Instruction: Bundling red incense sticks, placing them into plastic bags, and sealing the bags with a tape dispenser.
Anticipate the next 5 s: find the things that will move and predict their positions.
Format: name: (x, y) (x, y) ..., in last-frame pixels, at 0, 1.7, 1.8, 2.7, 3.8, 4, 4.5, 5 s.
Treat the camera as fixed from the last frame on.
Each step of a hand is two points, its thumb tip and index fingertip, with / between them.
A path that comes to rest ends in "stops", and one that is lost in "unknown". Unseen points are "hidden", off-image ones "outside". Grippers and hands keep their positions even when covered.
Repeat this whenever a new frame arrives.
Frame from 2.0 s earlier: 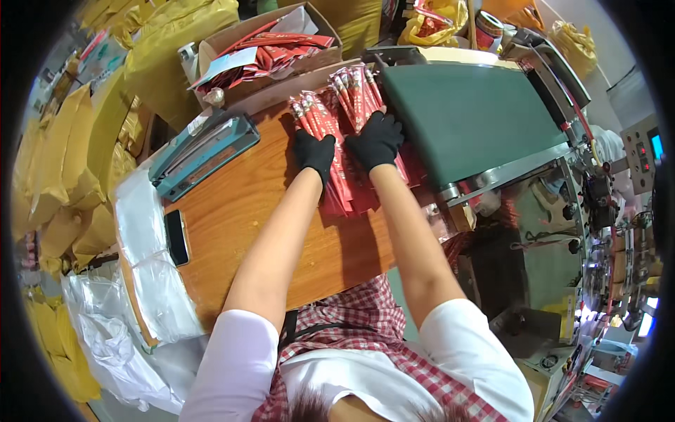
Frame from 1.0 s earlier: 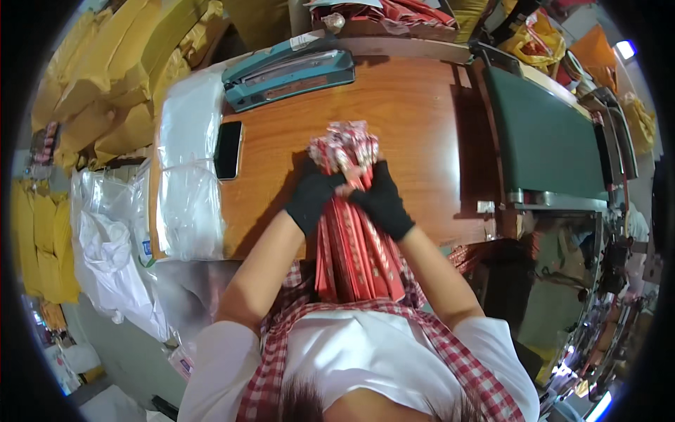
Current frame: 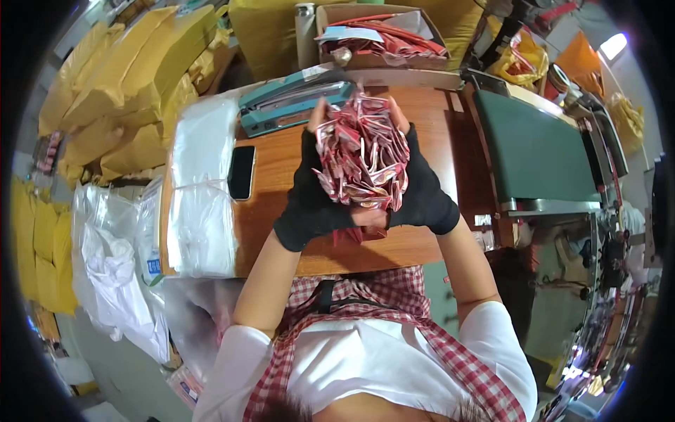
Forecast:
bundle of red paper sleeves: (362, 158) (329, 255) (332, 253) (347, 257) (271, 245) (217, 195) (281, 293) (289, 232)
small clear plastic bag: hidden (183, 210) (194, 207) (314, 199) (266, 255) (225, 196) (267, 298) (275, 216)
left hand: (370, 210)/(351, 135) (224, 240)/(210, 231) (196, 238)/(178, 234) (316, 240)/(307, 241) (207, 263)/(200, 256) (129, 190)/(132, 184) (171, 274)/(177, 275) (272, 250)/(268, 223)
right hand: (365, 241)/(392, 104) (314, 185)/(294, 191) (318, 182)/(299, 188) (332, 205)/(317, 198) (363, 220)/(367, 198) (345, 113)/(329, 65) (278, 264)/(251, 235) (236, 106)/(242, 95)

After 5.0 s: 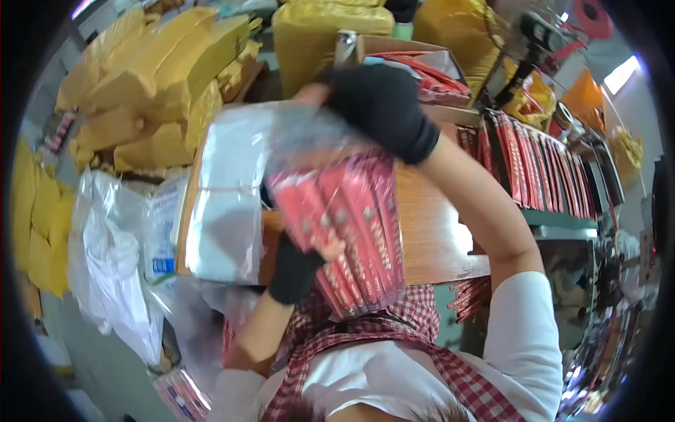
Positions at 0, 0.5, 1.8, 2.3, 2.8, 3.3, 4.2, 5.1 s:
bundle of red paper sleeves: (346, 232) (349, 199) (225, 246) (248, 340) (244, 325) (244, 325) (248, 337) (246, 326)
small clear plastic bag: (340, 214) (346, 188) (221, 245) (248, 341) (244, 325) (244, 325) (248, 337) (246, 326)
large translucent plastic bag: (211, 332) (211, 332) (219, 335) (248, 335) (236, 336) (231, 330) (224, 334) (230, 334)
left hand: (323, 248)/(321, 224) (339, 174)/(338, 166) (207, 339)/(179, 330) (224, 378)/(217, 377) (214, 382)/(212, 382) (221, 350)/(206, 341) (267, 323)/(243, 307) (193, 254)/(198, 254)
right hand: (331, 109)/(336, 101) (358, 73)/(360, 57) (241, 281)/(229, 244) (252, 336)/(240, 335) (260, 302)/(241, 294) (243, 293)/(244, 287) (229, 272)/(235, 267) (241, 206)/(240, 212)

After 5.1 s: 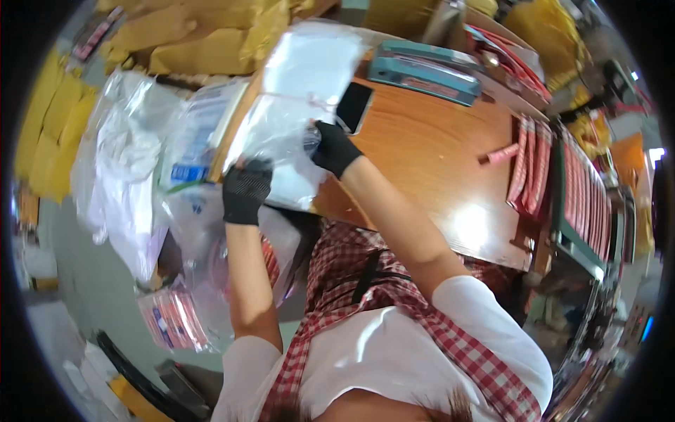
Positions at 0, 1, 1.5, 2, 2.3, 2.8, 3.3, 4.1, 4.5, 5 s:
red paper sleeve: hidden hidden hidden hidden (618, 237) (613, 216) (619, 219) stops
red paper sleeve: hidden hidden hidden hidden hidden hidden hidden hidden (621, 207) (550, 166)
left hand: (217, 169)/(223, 169) (409, 183)/(415, 161) (419, 204)/(429, 180) (484, 262)/(499, 253) (501, 261)/(502, 253) (518, 274)/(527, 265) (527, 259)/(525, 262) (534, 283)/(536, 275) (538, 284)/(537, 279) (554, 290)/(557, 280)
right hand: (287, 124)/(285, 129) (449, 235)/(455, 233) (554, 234)/(562, 231) (614, 251)/(615, 257) (610, 249)/(614, 254) (604, 212)/(606, 211) (614, 245)/(615, 245) (616, 241)/(615, 242) (623, 219)/(624, 220) (621, 242)/(620, 244)

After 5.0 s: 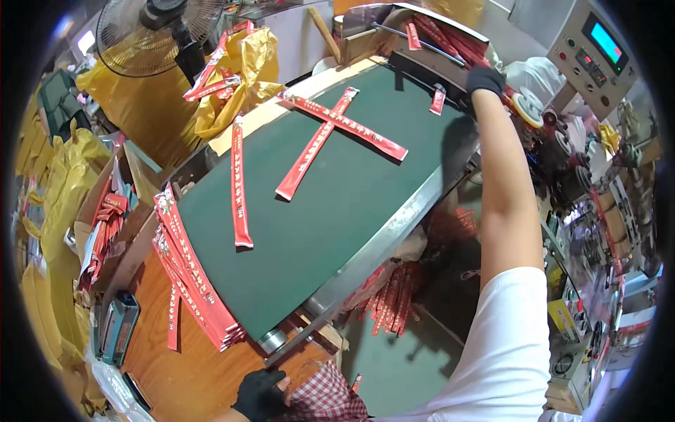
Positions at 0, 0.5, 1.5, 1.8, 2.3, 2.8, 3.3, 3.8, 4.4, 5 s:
bundle of red paper sleeves: (197, 276) (197, 276) (197, 276) (197, 276) (197, 276) (195, 296) (179, 320) (183, 323) (172, 414) (176, 409)
long strip of red sleeves: hidden (472, 52) (394, 303) (393, 400) hidden hidden hidden hidden hidden hidden
small bunch of red paper sleeves: hidden hidden hidden hidden hidden hidden hidden hidden (61, 273) (85, 219)
left hand: (289, 392)/(285, 377) (290, 381)/(287, 370) (294, 416)/(287, 401) outside (176, 367)/(158, 354) (182, 284)/(157, 278) (153, 310)/(146, 300) (150, 320)/(160, 314) (155, 413)/(144, 403) (161, 416)/(145, 408)
right hand: (468, 69)/(473, 71) (445, 22)/(447, 20) (481, 313)/(480, 302) (404, 328)/(419, 311) (152, 205)/(198, 165) (188, 298)/(190, 266) (159, 311)/(176, 286) (168, 328)/(181, 307) (138, 378)/(133, 366) (113, 201)/(118, 189)

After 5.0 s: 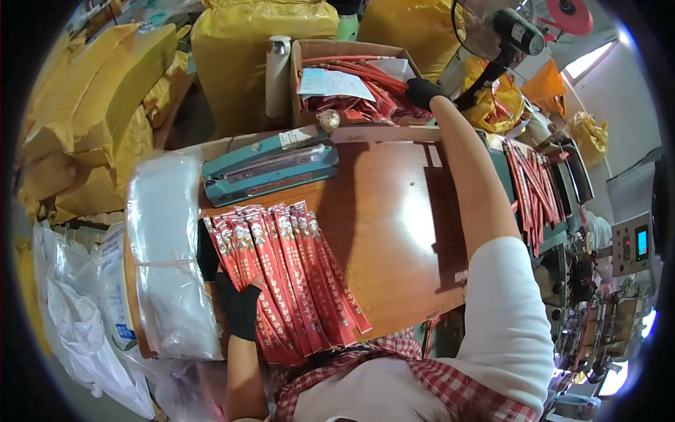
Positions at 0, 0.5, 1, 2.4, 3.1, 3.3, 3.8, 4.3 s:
bundle of red paper sleeves: (285, 280) (285, 276) (284, 279) (377, 330) (351, 343) (338, 360) (343, 351) (344, 346)
small clear plastic bag: hidden hidden hidden hidden hidden hidden (166, 305) (213, 292)
small bunch of red paper sleeves: (369, 72) (444, 185) hidden (373, 191) stops
left hand: (258, 278)/(228, 258) (257, 270)/(231, 250) (253, 271)/(230, 253) (295, 256)/(321, 273) (325, 314)/(347, 284) (316, 350)/(350, 301) (184, 339)/(160, 330) (235, 298)/(195, 277)
right hand: (408, 95)/(411, 92) (446, 234)/(448, 223) (374, 182)/(383, 172) (383, 369)/(382, 237) (312, 314)/(283, 281) (305, 340)/(261, 265) (326, 294)/(306, 289) (321, 290)/(300, 288)

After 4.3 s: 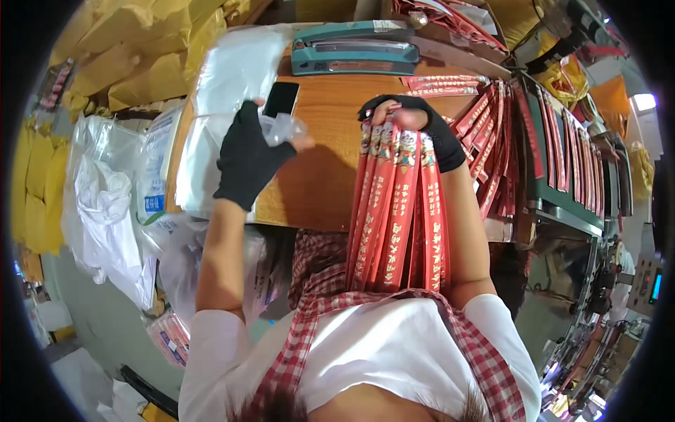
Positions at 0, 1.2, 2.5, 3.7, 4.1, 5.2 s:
teal heat sealer: (355, 51) (355, 51) (355, 51) (355, 51) (352, 48) (342, 42)
bundle of red paper sleeves: (399, 206) (382, 201) (357, 154) (334, 226) (349, 179) (340, 129)
small clear plastic bag: (276, 129) (360, 109) (349, 122) (329, 208) (345, 160) (340, 121)
left hand: (298, 138)/(263, 111) (366, 151)/(362, 158) (328, 184)/(325, 180) (281, 211)/(282, 218) (328, 186)/(332, 146) (289, 157)/(313, 156)
right hand: (402, 114)/(374, 125) (388, 144)/(387, 140) (401, 172)/(401, 160) (364, 189)/(363, 163) (301, 27)/(304, 13) (387, 42)/(401, 19)

